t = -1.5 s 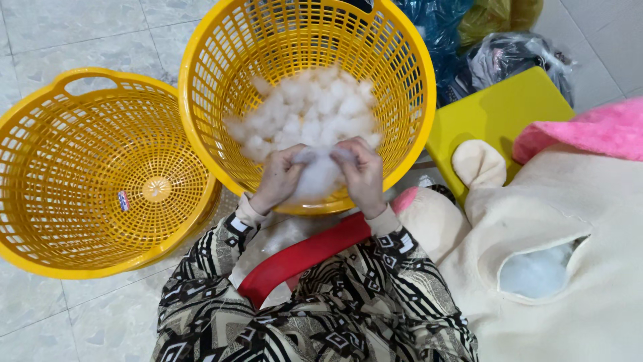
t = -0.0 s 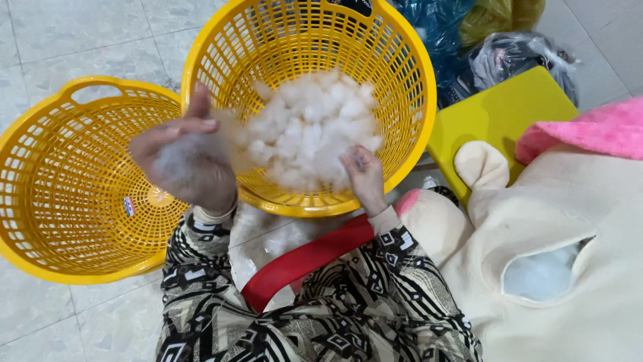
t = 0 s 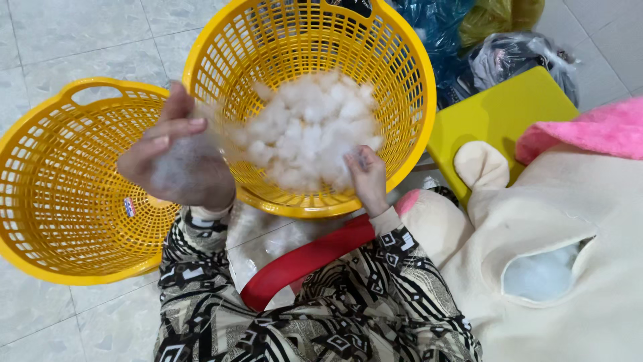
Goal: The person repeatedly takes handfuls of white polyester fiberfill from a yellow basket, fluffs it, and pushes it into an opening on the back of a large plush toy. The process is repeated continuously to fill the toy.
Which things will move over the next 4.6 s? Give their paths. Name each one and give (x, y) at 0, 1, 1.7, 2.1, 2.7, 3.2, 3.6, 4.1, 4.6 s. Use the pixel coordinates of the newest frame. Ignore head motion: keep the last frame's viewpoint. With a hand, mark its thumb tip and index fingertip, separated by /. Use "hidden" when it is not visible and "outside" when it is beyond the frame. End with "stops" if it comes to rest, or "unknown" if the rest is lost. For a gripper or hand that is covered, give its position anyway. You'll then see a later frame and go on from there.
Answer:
handful of white fiberfill: (189, 156) (593, 123) hidden hidden hidden hidden hidden hidden hidden
handful of white fiberfill: hidden hidden hidden hidden hidden (553, 286) (598, 286) (569, 271) (474, 85)
left hand: (193, 127)/(186, 114) (316, 207)/(311, 173) (319, 232)/(336, 197) (393, 221)/(390, 179) (529, 307)/(556, 239) (497, 341)/(523, 278) (515, 339)/(511, 241) (524, 264)/(567, 262) (464, 77)/(478, 54)
right hand: (343, 155)/(345, 152) (491, 129)/(555, 117) (351, 187)/(351, 155) (522, 262)/(532, 248) (491, 278)/(529, 249) (613, 280)/(608, 295) outside (504, 281)/(569, 257) (512, 297)/(510, 295)

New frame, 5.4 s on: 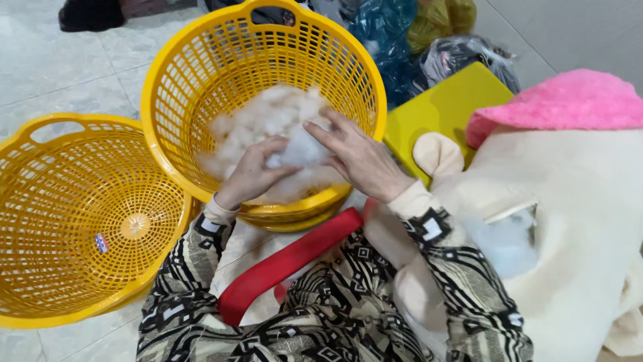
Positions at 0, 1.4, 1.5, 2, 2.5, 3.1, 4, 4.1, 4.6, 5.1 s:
handful of white fiberfill: (299, 149) (296, 143) (306, 147) (294, 172) (313, 170) (302, 152) (306, 169) (282, 163) (287, 166) (289, 166)
left hand: (297, 169)/(298, 151) (289, 157)/(280, 139) (294, 164)/(284, 139) (211, 142)/(218, 132) (256, 157)/(246, 113) (301, 166)/(298, 142) (306, 181)/(297, 161) (290, 162)/(283, 144) (282, 162)/(292, 150) (153, 157)/(150, 147)
right hand: (327, 162)/(311, 127) (299, 165)/(303, 127) (299, 170)/(300, 146) (311, 181)/(305, 172) (308, 167)/(312, 160) (317, 166)/(316, 140) (331, 153)/(320, 117) (307, 157)/(310, 129) (279, 173)/(286, 151) (296, 171)/(307, 148)

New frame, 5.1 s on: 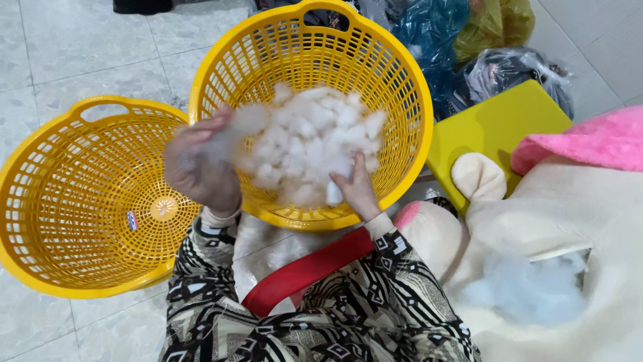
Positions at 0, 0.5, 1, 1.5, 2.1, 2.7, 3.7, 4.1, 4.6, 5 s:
handful of white fiberfill: (332, 169) (347, 163) (337, 167) (319, 178) (318, 159) (343, 165) (351, 166) (318, 175) (294, 152) hidden
left hand: (211, 146)/(209, 135) (318, 173)/(312, 135) (334, 175)/(339, 171) (321, 187)/(329, 184) (318, 166)/(323, 140) (208, 137)/(232, 126) (319, 172)/(332, 168) (297, 174)/(305, 165) (284, 152)/(295, 130) (358, 180)/(366, 164)
right hand: (331, 173)/(346, 151) (342, 169)/(351, 150) (346, 160)/(339, 150) (459, 101)/(448, 91) (329, 167)/(325, 156) (345, 170)/(352, 167) (387, 142)/(388, 134) (392, 102)/(390, 74) (357, 160)/(369, 121) (401, 225)/(427, 182)

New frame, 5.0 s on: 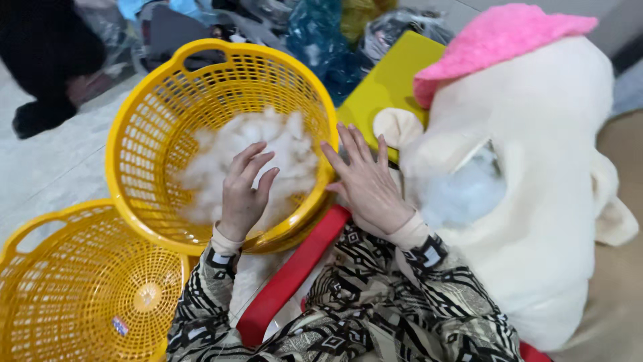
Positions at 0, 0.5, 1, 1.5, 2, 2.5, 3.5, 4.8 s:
handful of white fiberfill: (460, 196) (460, 196) (478, 181) (394, 92) (284, 143) (275, 175) (273, 167) (268, 168)
left hand: (275, 172)/(271, 156) (440, 238)/(459, 153) (445, 187)/(464, 177) (362, 93)/(380, 86) (265, 155)/(269, 151) (272, 174)/(269, 165) (254, 180)/(255, 155) (274, 171)/(260, 146)
right hand: (331, 190)/(326, 144) (576, 217)/(560, 169) (448, 209)/(517, 162) (454, 204)/(531, 168) (302, 181)/(328, 116) (274, 160)/(270, 156) (271, 190)/(265, 141) (294, 158)/(277, 135)

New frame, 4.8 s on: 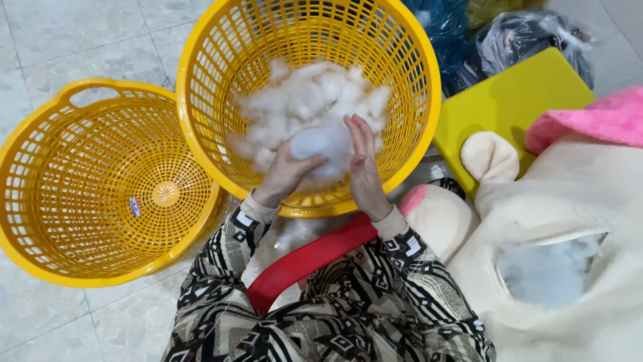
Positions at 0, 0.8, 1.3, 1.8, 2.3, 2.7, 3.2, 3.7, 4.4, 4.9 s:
handful of white fiberfill: (321, 149) (300, 140) (318, 152) (311, 162) (340, 149) (325, 150) (315, 154) (284, 130) (308, 151) (349, 161)
left hand: (326, 156)/(323, 122) (308, 147)/(306, 139) (291, 150)/(295, 114) (217, 156)/(213, 126) (320, 159)/(321, 129) (326, 159)/(326, 136) (316, 154)/(320, 147) (290, 138)/(293, 132) (263, 140)/(275, 108) (326, 190)/(312, 138)
right hand: (354, 155)/(348, 121) (397, 131)/(392, 114) (306, 168)/(319, 130) (336, 170)/(332, 156) (339, 159)/(342, 141) (331, 166)/(354, 129) (492, 123)/(489, 125) (383, 169)/(380, 142) (346, 157)/(346, 144) (365, 149)/(362, 139)

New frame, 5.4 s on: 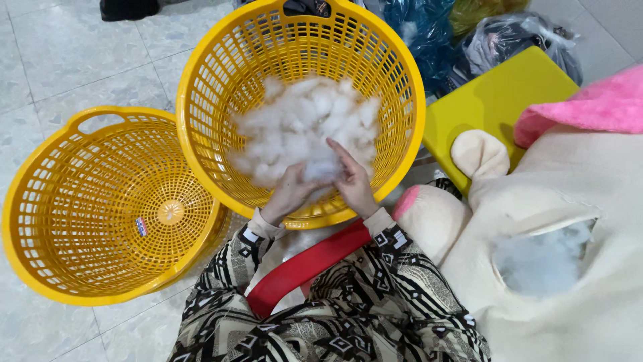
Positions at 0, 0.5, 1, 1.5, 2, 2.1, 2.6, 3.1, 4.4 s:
handful of white fiberfill: (321, 167) (313, 176) (308, 163) (293, 165) (331, 178) (330, 173) (324, 164) (305, 178) hidden
handful of white fiberfill: hidden hidden hidden hidden hidden hidden hidden (528, 252) (521, 239)
left hand: (328, 181)/(329, 163) (324, 180)/(327, 174) (300, 168)/(294, 137) (245, 148)/(258, 136) (300, 152)/(289, 116) (317, 168)/(310, 137) (301, 167)/(302, 167) (299, 173)/(305, 166) (472, 298)/(489, 221)
right hand: (330, 180)/(326, 153) (435, 127)/(444, 113) (310, 178)/(308, 154) (313, 180)/(310, 174) (330, 167)/(328, 160) (331, 168)/(329, 163) (380, 143)/(371, 136) (353, 177)/(354, 154) (520, 269)/(527, 251)

